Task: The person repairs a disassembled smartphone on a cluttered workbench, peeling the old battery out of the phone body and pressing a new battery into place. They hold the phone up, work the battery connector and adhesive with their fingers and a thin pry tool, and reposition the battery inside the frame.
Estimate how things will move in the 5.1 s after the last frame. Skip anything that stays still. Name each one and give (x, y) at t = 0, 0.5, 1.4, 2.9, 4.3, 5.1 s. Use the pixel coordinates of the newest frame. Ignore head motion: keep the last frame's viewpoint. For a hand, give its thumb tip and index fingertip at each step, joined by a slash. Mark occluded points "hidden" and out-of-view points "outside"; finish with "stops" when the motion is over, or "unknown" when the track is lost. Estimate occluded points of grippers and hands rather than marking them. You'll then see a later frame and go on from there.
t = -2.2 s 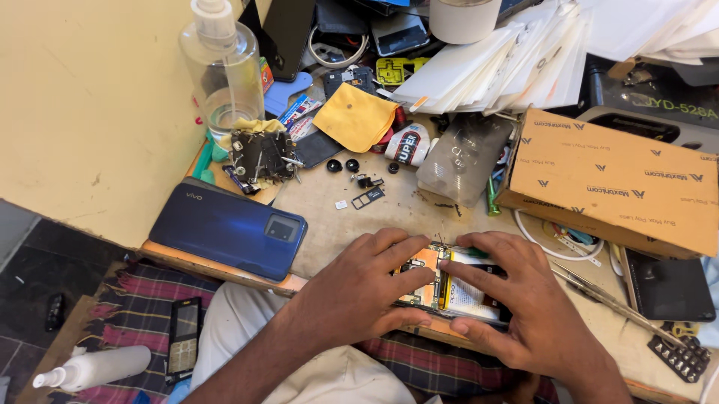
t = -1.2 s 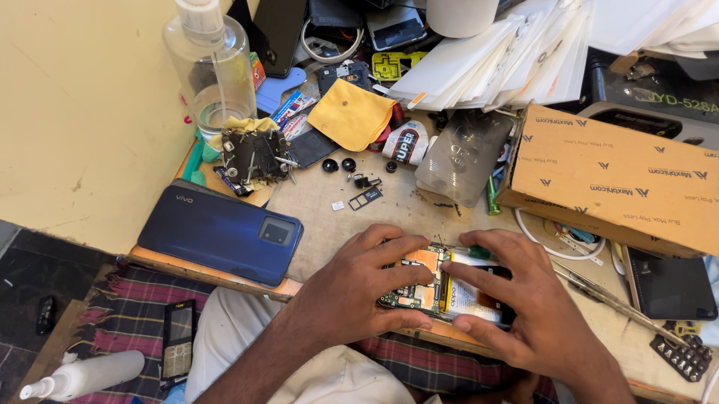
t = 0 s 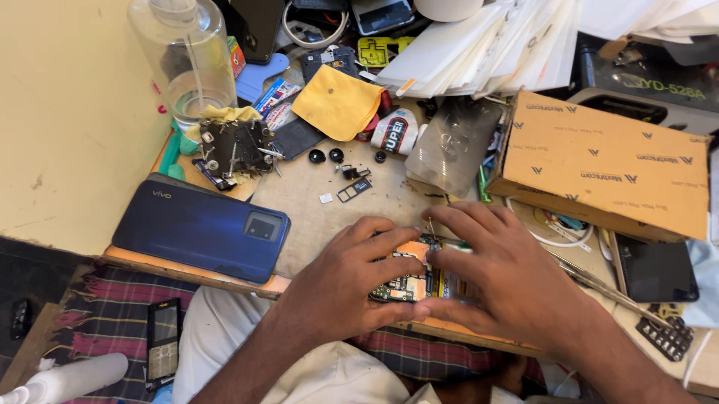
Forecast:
opened smartphone with exposed circuit board and battery: (434, 277) (436, 275) (445, 278) (440, 278) (450, 287) (447, 283)
left hand: (413, 320)/(419, 264) (416, 318)/(418, 255) (418, 324)/(416, 263) (421, 320)/(427, 299) (438, 329)/(422, 259) (431, 322)/(422, 257)
right hand: (426, 312)/(439, 263) (452, 306)/(445, 254) (513, 335)/(508, 264) (472, 327)/(483, 311) (456, 346)/(450, 267) (443, 334)/(443, 265)

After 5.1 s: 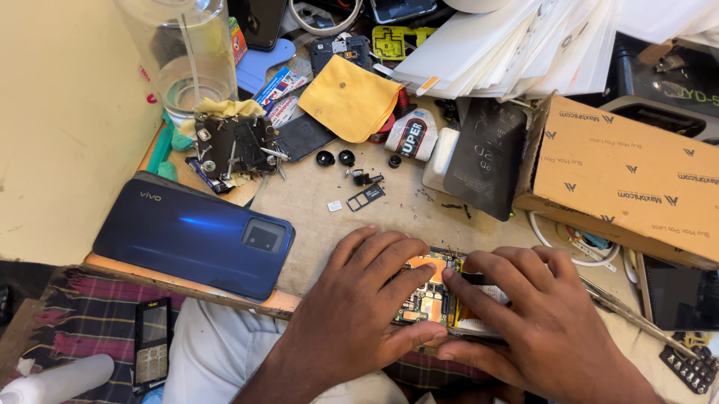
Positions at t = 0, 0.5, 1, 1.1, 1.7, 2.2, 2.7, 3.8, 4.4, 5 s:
opened smartphone with exposed circuit board and battery: (455, 295) (455, 293) (450, 291) (450, 291) (447, 291) (449, 289) (453, 285) (465, 212) (463, 222) (460, 223)
left hand: (436, 336)/(430, 267) (435, 335)/(426, 264) (429, 329)/(427, 269) (429, 329)/(427, 269) (429, 329)/(425, 272) (426, 331)/(421, 267) (425, 330)/(428, 239) (452, 215)/(447, 158) (455, 220)/(451, 165) (452, 216)/(444, 166)
right hand: (448, 349)/(451, 276) (457, 347)/(460, 262) (455, 344)/(449, 270) (455, 347)/(448, 270) (441, 342)/(442, 266) (447, 343)/(445, 266) (474, 336)/(490, 234) (502, 237)/(486, 207) (497, 225)/(484, 210) (502, 249)/(488, 222)

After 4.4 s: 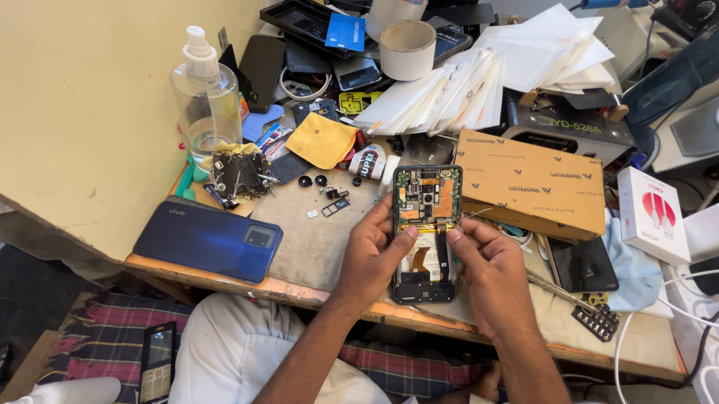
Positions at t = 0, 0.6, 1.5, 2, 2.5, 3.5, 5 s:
opened smartphone with exposed circuit board and battery: (426, 233) (424, 235) (425, 238) (426, 242) (428, 243) (409, 242) (446, 288)
left hand: (416, 230)/(411, 188) (414, 227)/(406, 189) (416, 234)/(408, 190) (419, 241)/(412, 198) (419, 242)/(412, 200) (415, 230)/(404, 203) (472, 299)/(402, 183)
right hand: (453, 234)/(444, 224) (460, 253)/(449, 235) (440, 271)/(446, 229) (443, 234)/(433, 224) (445, 234)/(434, 223) outside (497, 393)/(502, 338)

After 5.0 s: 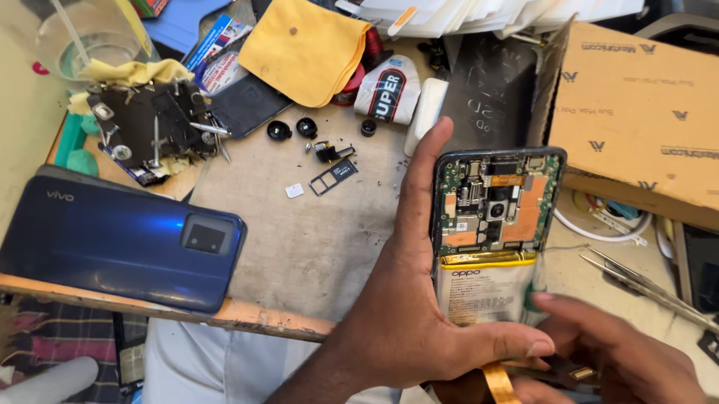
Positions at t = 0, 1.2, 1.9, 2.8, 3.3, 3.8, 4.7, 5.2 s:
left hand: (560, 347)/(442, 128) (487, 219)/(443, 126) (486, 205)/(441, 131) (475, 212)/(444, 130) (471, 210)/(447, 131) (472, 207)/(447, 133) (464, 268)/(455, 151) (465, 269)/(454, 149)
right hand: (532, 378)/(543, 312) (526, 372)/(515, 357) (544, 381)/(510, 357) (544, 382)/(510, 354) (545, 381)/(512, 353) (544, 374)/(510, 343) (528, 371)/(496, 340) (509, 366)/(494, 325)

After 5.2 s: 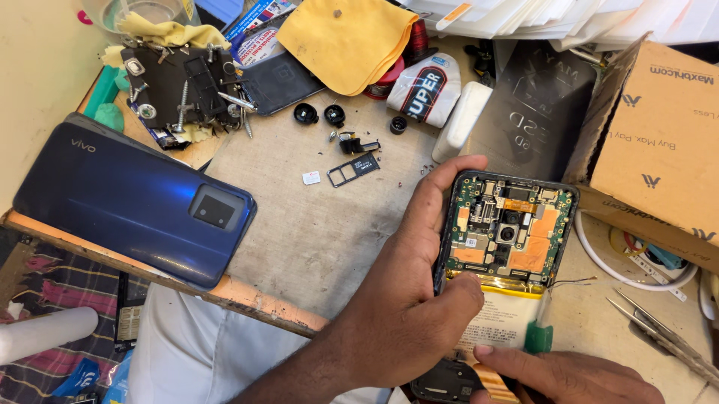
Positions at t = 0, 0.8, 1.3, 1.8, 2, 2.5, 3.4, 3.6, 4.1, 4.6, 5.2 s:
opened smartphone with exposed circuit board and battery: (497, 290) (495, 290) (494, 290) (495, 289) (492, 291) (491, 291) (502, 307) (502, 309) (504, 316) (501, 315) (489, 306)
left hand: (471, 288)/(482, 162) (470, 287)/(482, 164) (469, 288)/(482, 162) (471, 288)/(481, 163) (471, 285)/(482, 159) (472, 288)/(492, 166) (475, 309)/(509, 181) (470, 312)/(509, 188) (470, 319)/(514, 194) (478, 314)/(509, 191) (472, 305)/(482, 174)
right hand: (499, 393)/(490, 348) (485, 393)/(488, 346) (486, 393)/(487, 345) (494, 387)/(507, 336) (515, 381)/(559, 305) (540, 305)/(556, 265) (523, 310)/(528, 275) (519, 312)/(526, 273) (523, 313)/(527, 275) (523, 310)/(527, 275) (517, 305)/(520, 259)

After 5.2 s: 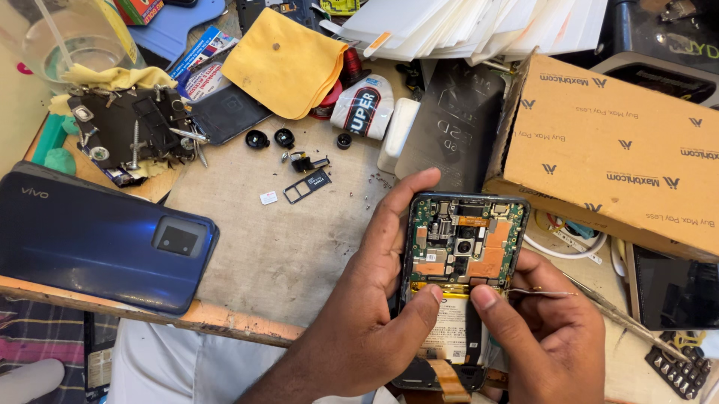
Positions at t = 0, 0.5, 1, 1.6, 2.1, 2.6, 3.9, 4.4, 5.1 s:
opened smartphone with exposed circuit board and battery: (455, 295) (458, 298) (466, 294) (454, 264) (466, 247) (457, 245) (448, 241) stops
left hand: (438, 296)/(431, 176) (438, 301)/(438, 177) (446, 294)/(447, 183) (446, 255)/(446, 166) (459, 248)/(436, 173) (454, 230)/(457, 203) (439, 219)/(447, 196) (440, 223)/(451, 198) (443, 221)/(451, 201)
right hand: (481, 291)/(479, 249) (479, 289)/(479, 251) (489, 281)/(493, 244) (478, 249)/(480, 214) (491, 235)/(495, 202) (481, 236)/(487, 203) (428, 256)/(478, 194) (435, 251)/(482, 191) (437, 253)/(483, 193)

